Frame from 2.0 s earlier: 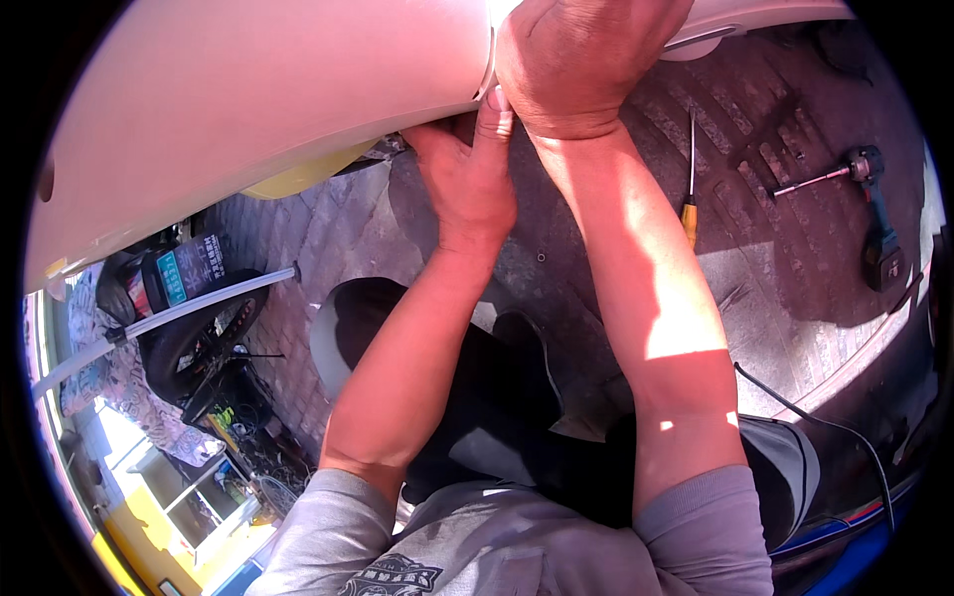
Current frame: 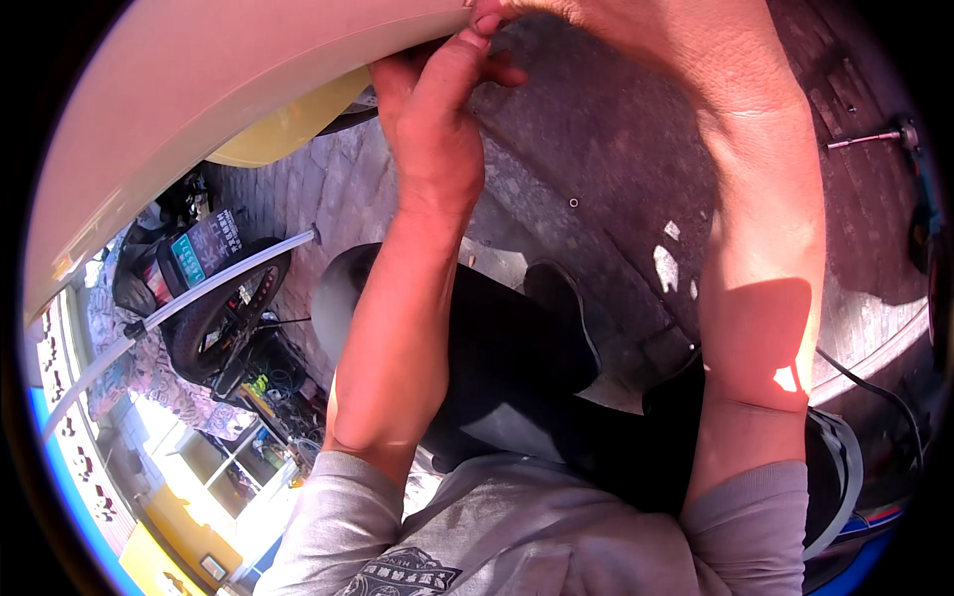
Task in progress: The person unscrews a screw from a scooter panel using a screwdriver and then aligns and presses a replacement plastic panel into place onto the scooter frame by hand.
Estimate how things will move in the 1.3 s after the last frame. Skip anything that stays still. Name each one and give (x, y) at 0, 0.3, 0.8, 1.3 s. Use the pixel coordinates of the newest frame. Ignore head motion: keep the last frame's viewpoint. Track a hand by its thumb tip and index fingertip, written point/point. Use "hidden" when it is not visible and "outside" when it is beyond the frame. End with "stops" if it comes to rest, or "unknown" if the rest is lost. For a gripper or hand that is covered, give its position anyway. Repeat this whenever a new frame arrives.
left hand: (457, 28)/outside outside (496, 8)/(425, 12) (482, 13)/(421, 8)

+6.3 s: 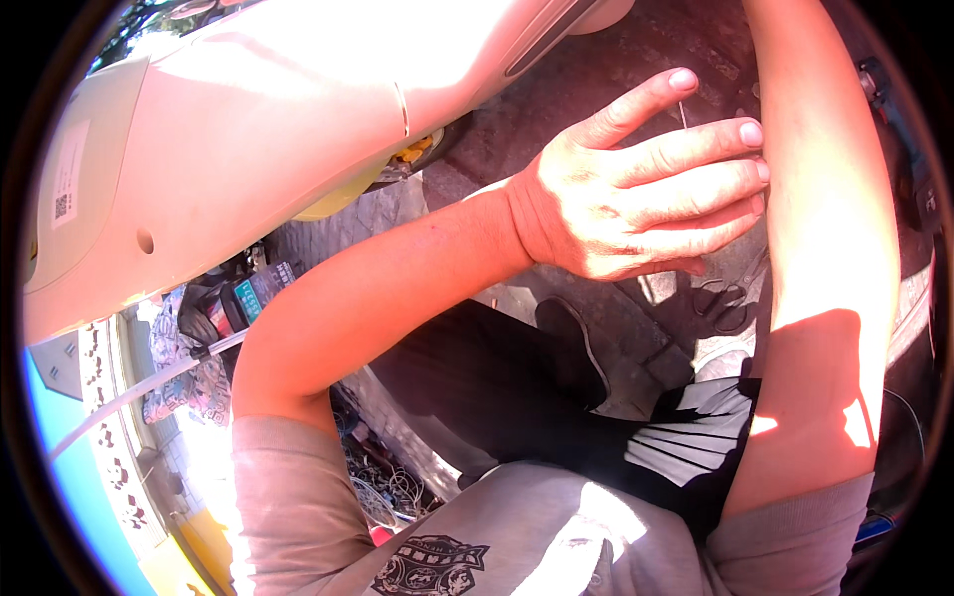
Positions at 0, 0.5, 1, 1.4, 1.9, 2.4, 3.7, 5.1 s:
white plastic scooter floorboard panel: (462, 37) outside outside outside hidden hidden outside outside
left hand: (690, 255)/(741, 210) (568, 104)/(584, 36) (586, 92)/(583, 17) unknown

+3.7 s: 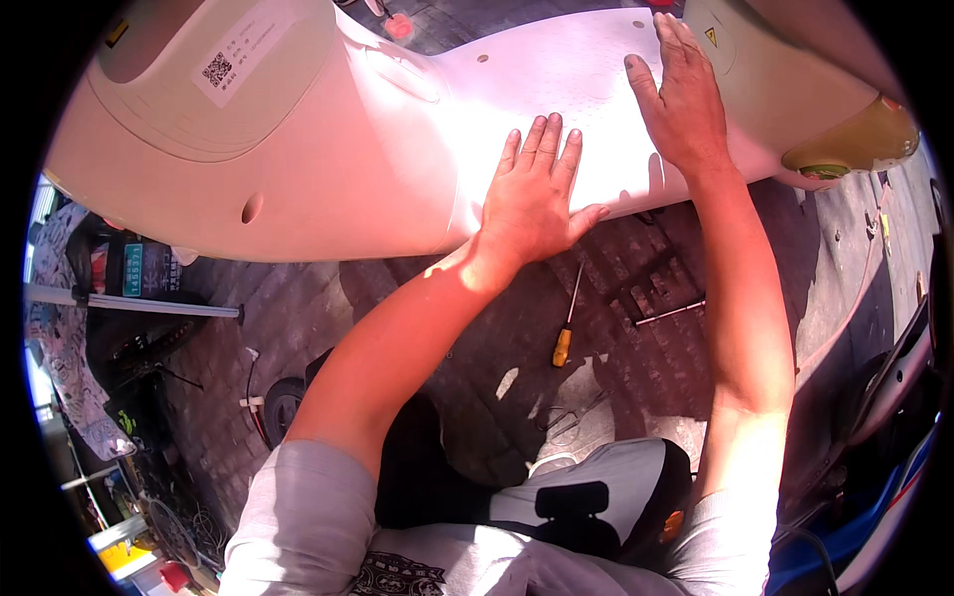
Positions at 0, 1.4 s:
white plastic scooter floorboard panel: (566, 104) (581, 90)
left hand: (603, 207)/(574, 131) (320, 494)/(325, 474)
right hand: (635, 58)/(658, 26) (461, 521)/(480, 512)

